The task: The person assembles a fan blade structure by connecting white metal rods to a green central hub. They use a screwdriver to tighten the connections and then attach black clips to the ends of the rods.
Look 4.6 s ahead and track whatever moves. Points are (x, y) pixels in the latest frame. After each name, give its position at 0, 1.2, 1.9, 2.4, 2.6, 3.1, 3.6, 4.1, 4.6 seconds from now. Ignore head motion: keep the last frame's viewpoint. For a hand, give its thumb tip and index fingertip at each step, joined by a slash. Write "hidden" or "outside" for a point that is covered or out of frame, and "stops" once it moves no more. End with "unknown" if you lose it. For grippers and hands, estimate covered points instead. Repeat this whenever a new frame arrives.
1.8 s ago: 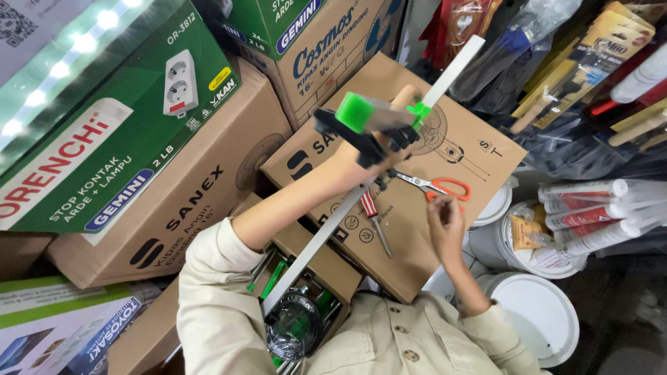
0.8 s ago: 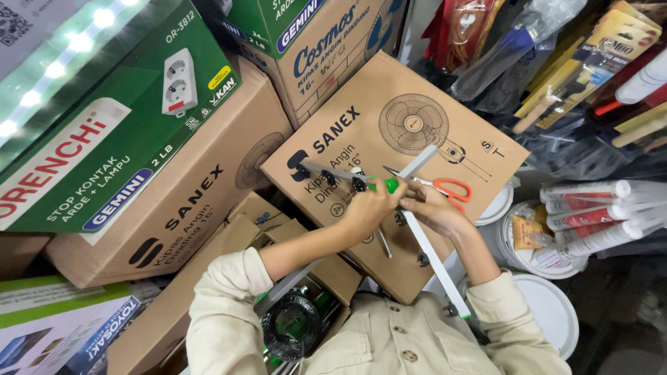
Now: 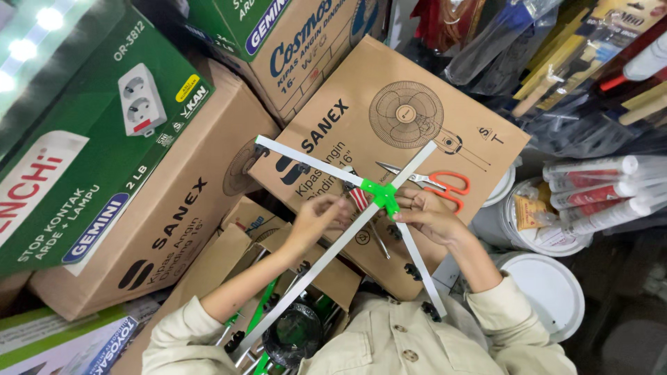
left hand: (342, 203)/(348, 205) (367, 197)/(374, 199) stops
right hand: (396, 218)/(385, 193) (391, 223)/(391, 191) (388, 220)/(389, 195) (388, 219)/(392, 193) (405, 198)/(402, 189) (393, 224)/(385, 209) (412, 205)/(409, 200) (394, 213)/(390, 205) (392, 213)/(390, 206)

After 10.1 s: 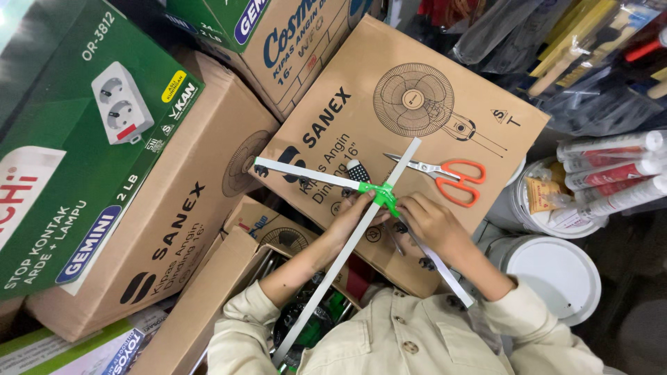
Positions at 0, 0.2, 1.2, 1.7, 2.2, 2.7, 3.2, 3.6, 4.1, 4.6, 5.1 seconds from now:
white metal rod frame with green hub and black clips: (381, 195) (382, 195) (383, 196) (382, 194) (381, 193) (380, 190) (356, 178) (355, 177) (362, 183) (364, 185) (373, 194)
screwdriver with American flag handle: (361, 176) (361, 176) (361, 176) (361, 176) (361, 176) (361, 176) (361, 176) (378, 184) (383, 183) (378, 160) (378, 160)
left hand: (370, 192)/(379, 193) (371, 193)/(380, 195) (371, 192)/(381, 194) (370, 192)/(380, 193) (369, 190)/(380, 193) (367, 189)/(377, 190) (344, 176)/(359, 178) (342, 175)/(355, 178) (350, 181)/(361, 183) (350, 183)/(362, 183) (359, 193)/(372, 194)
right hand: (402, 214)/(400, 205) (401, 213)/(405, 204) (402, 216)/(400, 204) (404, 216)/(399, 205) (401, 213)/(401, 205) (394, 207)/(396, 199) (387, 245)/(401, 229) (407, 231)/(402, 219) (418, 206)/(422, 197) (385, 231)/(384, 223) (420, 196)/(419, 188)

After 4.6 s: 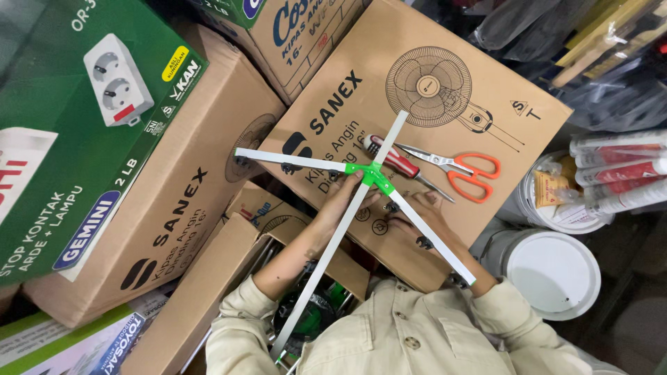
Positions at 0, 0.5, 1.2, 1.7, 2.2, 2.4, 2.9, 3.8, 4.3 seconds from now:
white metal rod frame with green hub and black clips: (372, 175) (380, 185) (388, 194) (388, 194) (387, 194) (388, 192) stops
left hand: (357, 173)/(369, 173) (366, 183)/(380, 185) (379, 188)/(392, 194) (379, 188)/(391, 193) (378, 187)/(390, 194) (379, 188)/(389, 193) (378, 188)/(390, 190) (377, 187)/(390, 188) (377, 186)/(387, 185)
right hand: (390, 223)/(390, 214) (429, 188)/(429, 180) (397, 191)/(394, 186) (399, 194)/(395, 187) (397, 196)/(392, 187) (395, 195)/(395, 188) (398, 200)/(396, 185) (400, 192)/(395, 184) (400, 193)/(398, 182)

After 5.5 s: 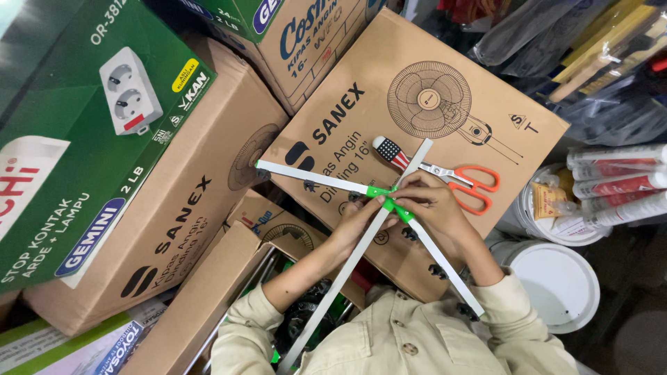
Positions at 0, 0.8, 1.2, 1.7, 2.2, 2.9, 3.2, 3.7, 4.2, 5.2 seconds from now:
right hand: (400, 204)/(396, 196) (400, 208)/(406, 198) (402, 210)/(400, 197) (402, 209)/(402, 195) (400, 209)/(402, 199) (398, 205)/(396, 196) (394, 201)/(396, 192) (395, 202)/(395, 194) (400, 205)/(398, 196) (416, 187)/(418, 180)

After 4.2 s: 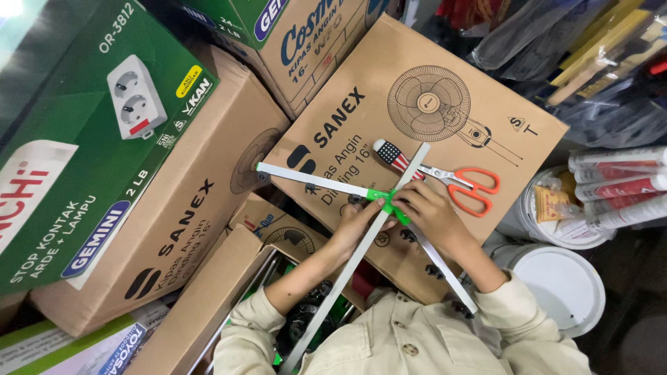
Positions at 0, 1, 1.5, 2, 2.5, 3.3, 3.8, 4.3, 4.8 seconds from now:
left hand: (380, 200)/(388, 205) (380, 201)/(388, 201) (369, 196)/(383, 199) (371, 197)/(378, 197) (373, 198)/(377, 195) (378, 200)/(381, 200) (383, 204)/(385, 204) stops
right hand: (400, 207)/(397, 198) (416, 188)/(417, 181) (404, 203)/(412, 184) (406, 199)/(413, 183) (400, 227)/(393, 208) (426, 194)/(425, 187) (399, 198)/(393, 191) (399, 201)/(393, 197) (397, 203)/(392, 197)

